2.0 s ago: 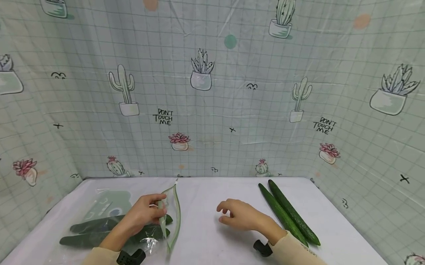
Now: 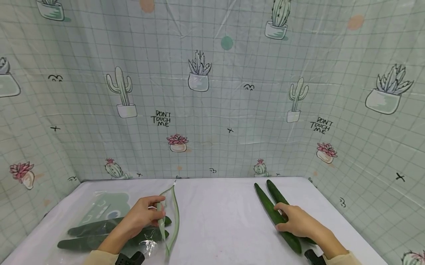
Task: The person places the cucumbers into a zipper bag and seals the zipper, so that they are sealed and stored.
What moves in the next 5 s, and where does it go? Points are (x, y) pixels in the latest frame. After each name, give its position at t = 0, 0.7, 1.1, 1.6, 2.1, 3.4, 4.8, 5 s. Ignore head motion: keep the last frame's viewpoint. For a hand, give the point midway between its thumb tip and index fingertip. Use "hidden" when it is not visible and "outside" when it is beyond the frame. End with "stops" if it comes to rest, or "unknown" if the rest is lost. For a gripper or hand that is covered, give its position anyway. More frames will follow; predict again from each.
long green cucumber: (278, 217) (270, 217) (246, 215) (218, 215) (194, 214) (163, 213) (148, 215) (146, 216)
right hand: (274, 216) (271, 218) (257, 218) (234, 218) (213, 214) (189, 210) (180, 211) (178, 211)

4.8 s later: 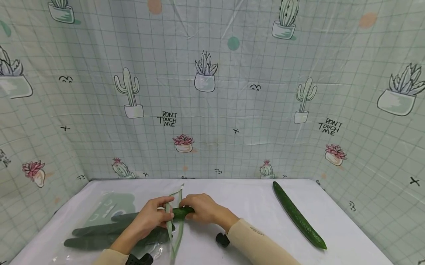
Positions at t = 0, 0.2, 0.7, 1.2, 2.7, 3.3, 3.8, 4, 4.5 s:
long green cucumber: (153, 215) (152, 215) (152, 215) (142, 215) (132, 216) stops
right hand: (185, 211) (184, 211) (187, 214) (177, 213) (176, 215) (178, 215) (212, 212) (231, 210) (271, 205)

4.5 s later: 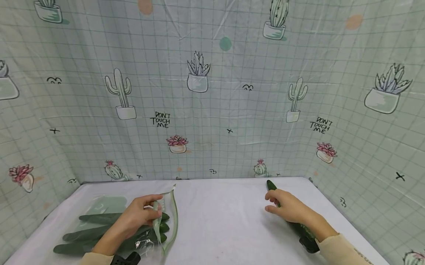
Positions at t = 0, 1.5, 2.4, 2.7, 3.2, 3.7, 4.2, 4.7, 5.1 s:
long green cucumber: (291, 213) (291, 214) (282, 215) (280, 211) (263, 205) (226, 205) (200, 208) (186, 209) (174, 206)
left hand: (165, 202) (155, 201) (155, 202) (155, 201) (161, 201) (164, 203) (165, 203) (169, 205) (169, 205)
right hand: (265, 203) (290, 213) (284, 216) (286, 213) (271, 207) (239, 207) (220, 209) (208, 207) (195, 204)

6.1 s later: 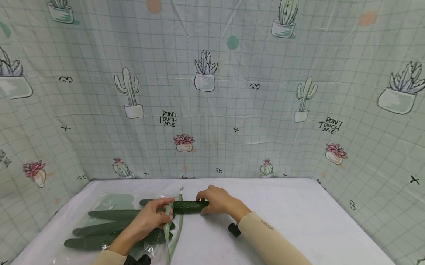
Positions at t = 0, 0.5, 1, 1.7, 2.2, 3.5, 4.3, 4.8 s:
long green cucumber: (175, 207) (178, 207) (178, 206) (164, 205) (158, 206) (146, 205) (143, 204) (142, 203)
right hand: (200, 206) (208, 206) (207, 202) (193, 202) (188, 206) (181, 203) (180, 208) (179, 210)

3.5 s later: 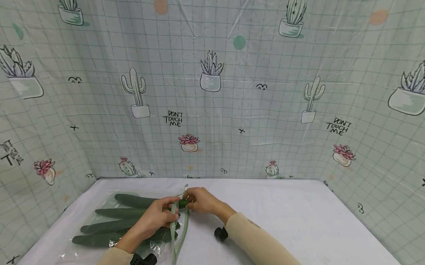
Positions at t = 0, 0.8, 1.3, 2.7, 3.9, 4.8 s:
long green cucumber: (151, 204) (149, 203) (147, 202) (141, 202) stops
left hand: (182, 205) (181, 205) (181, 204) (178, 200) (170, 181) (182, 182)
right hand: (187, 202) (185, 208) (184, 210) (187, 199) (179, 183) (181, 186)

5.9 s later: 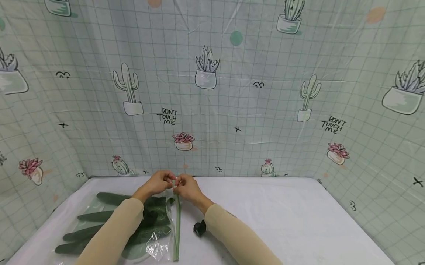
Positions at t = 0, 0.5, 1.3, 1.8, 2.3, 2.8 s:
right hand: (178, 188) (179, 197) (180, 215) (178, 229) (177, 242) (177, 253)

